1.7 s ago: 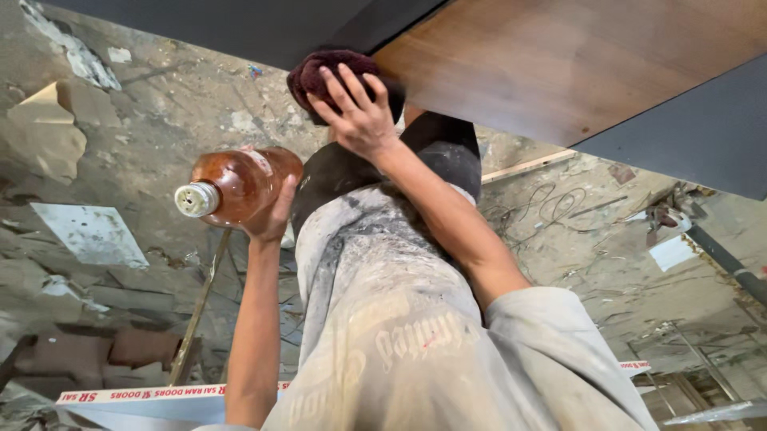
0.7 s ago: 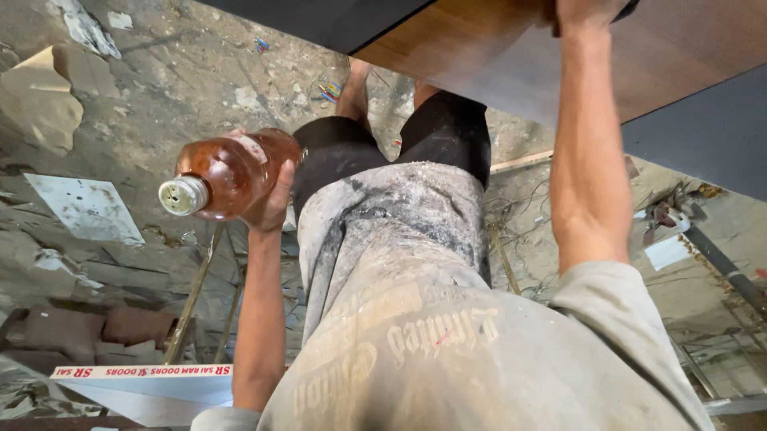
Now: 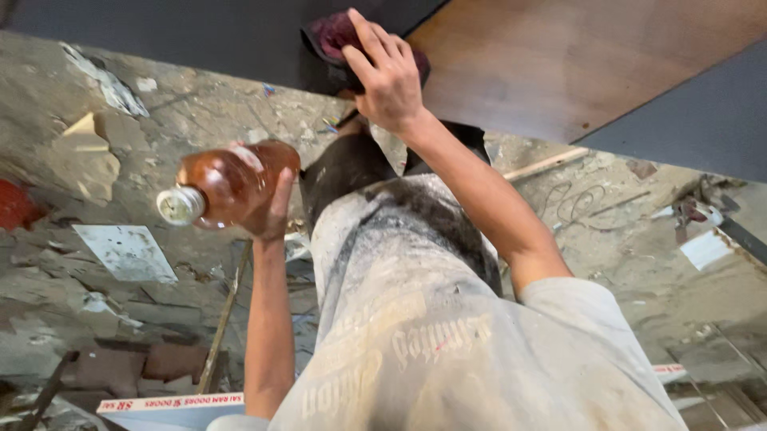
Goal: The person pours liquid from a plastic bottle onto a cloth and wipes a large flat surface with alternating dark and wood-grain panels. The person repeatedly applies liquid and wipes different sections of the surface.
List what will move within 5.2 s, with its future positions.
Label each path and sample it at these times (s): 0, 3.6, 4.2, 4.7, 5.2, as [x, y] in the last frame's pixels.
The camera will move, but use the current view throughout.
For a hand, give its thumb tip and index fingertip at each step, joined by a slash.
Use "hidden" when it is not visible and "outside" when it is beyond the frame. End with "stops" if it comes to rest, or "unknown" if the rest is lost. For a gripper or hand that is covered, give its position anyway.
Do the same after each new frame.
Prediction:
plastic bottle of amber liquid: [234, 183] outside outside outside outside
maroon and dark gray cloth: [360, 55] hidden hidden outside outside
left hand: [292, 172]/[237, 152] outside outside outside outside

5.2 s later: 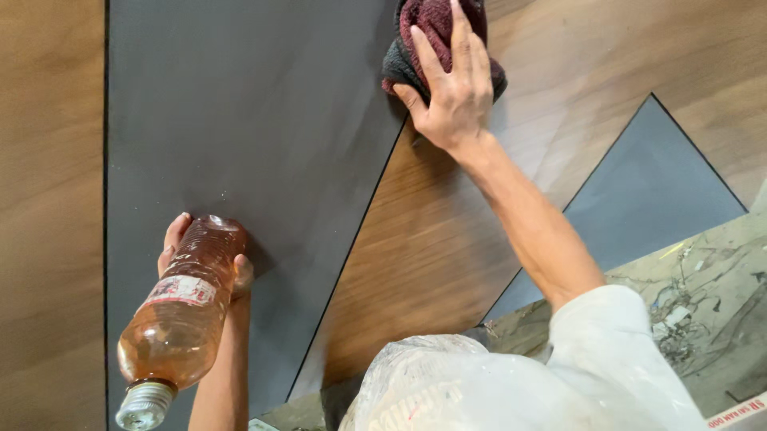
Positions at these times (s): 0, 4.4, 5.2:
plastic bottle of amber liquid: [183, 311] hidden [186, 396]
maroon and dark gray cloth: [441, 50] [293, 386] [311, 396]
right hand: [391, 103]/[413, 51] [267, 402]/[280, 386] [337, 408]/[319, 383]

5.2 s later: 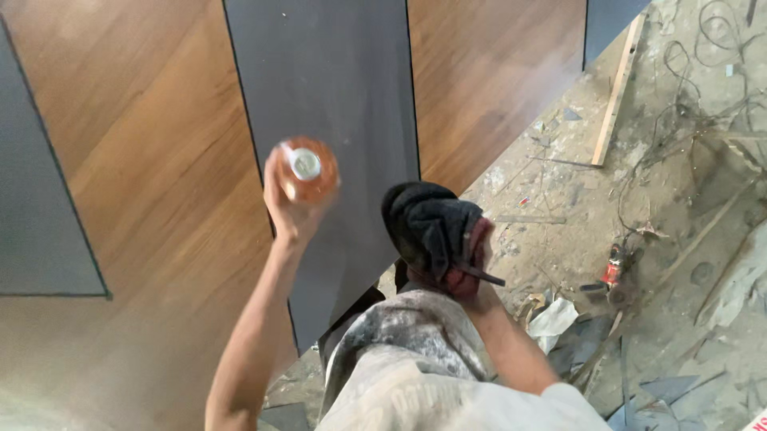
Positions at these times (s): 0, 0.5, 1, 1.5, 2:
plastic bottle of amber liquid: [307, 171] [293, 301] [256, 326] [225, 339] [260, 311]
maroon and dark gray cloth: [437, 237] [368, 246] [335, 264] [328, 261] [337, 253]
left hand: [286, 161]/[297, 143] [307, 312]/[266, 284] [268, 331]/[243, 297] [233, 340]/[215, 306] [283, 314]/[238, 295]
right hand: [468, 236]/[440, 225] [397, 212]/[345, 223] [352, 220]/[303, 244] [344, 221]/[299, 243] [349, 215]/[307, 234]

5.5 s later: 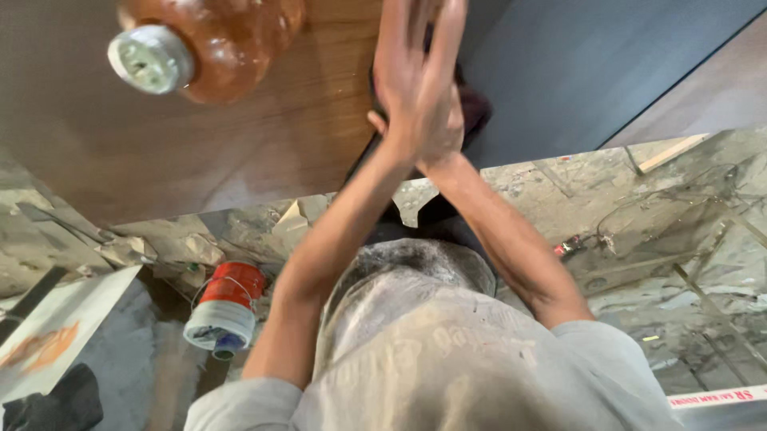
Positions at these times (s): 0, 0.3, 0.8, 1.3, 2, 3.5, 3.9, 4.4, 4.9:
plastic bottle of amber liquid: [213, 38] [213, 38] [213, 38] [213, 38] [213, 38] [213, 38] [213, 38] [219, 6] [238, 131]
maroon and dark gray cloth: [434, 105] [360, 169] [460, 79] [343, 215] [382, 120] outside [519, 72] [562, 23] outside
right hand: [377, 109]/[388, 73] [327, 195]/[325, 177] [398, 75]/[419, 37] [340, 244]/[326, 225] [364, 156]/[349, 128] outside [474, 116]/[484, 77] [510, 53]/[525, 14] outside

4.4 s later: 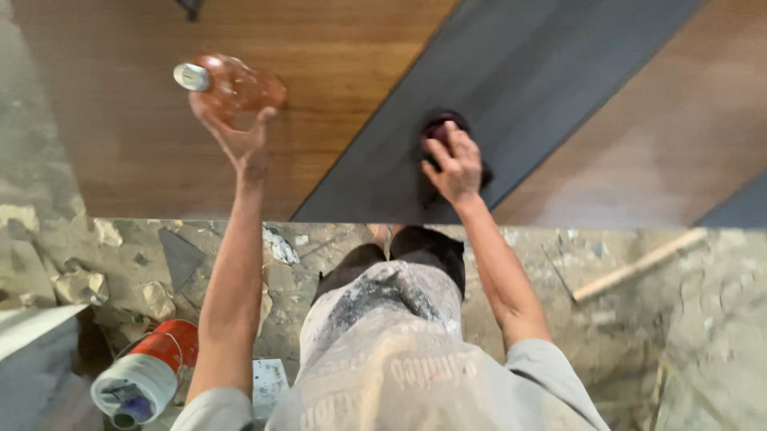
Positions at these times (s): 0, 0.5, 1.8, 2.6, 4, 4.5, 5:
plastic bottle of amber liquid: [235, 87] [223, 147] outside outside outside outside outside
maroon and dark gray cloth: [453, 150] [496, 63] outside outside outside outside outside
left hand: [275, 110]/[188, 87] [277, 148]/[233, 132] outside outside outside outside outside
right hand: [424, 163]/[428, 139] [456, 55]/[489, 22] [5, 159]/outside outside outside unknown

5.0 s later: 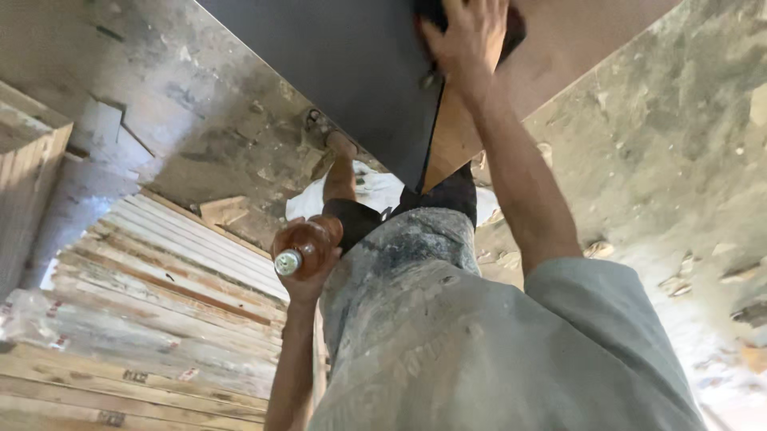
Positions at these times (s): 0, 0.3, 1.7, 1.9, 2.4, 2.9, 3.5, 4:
plastic bottle of amber liquid: [306, 247] [208, 240] outside outside outside outside outside outside
maroon and dark gray cloth: [470, 29] [428, 178] outside outside outside outside outside outside
left hand: [338, 253]/[294, 226] [250, 241]/[196, 219] outside outside outside outside outside outside
right hand: [423, 62]/[435, 12] [403, 191]/[410, 170] outside outside unknown

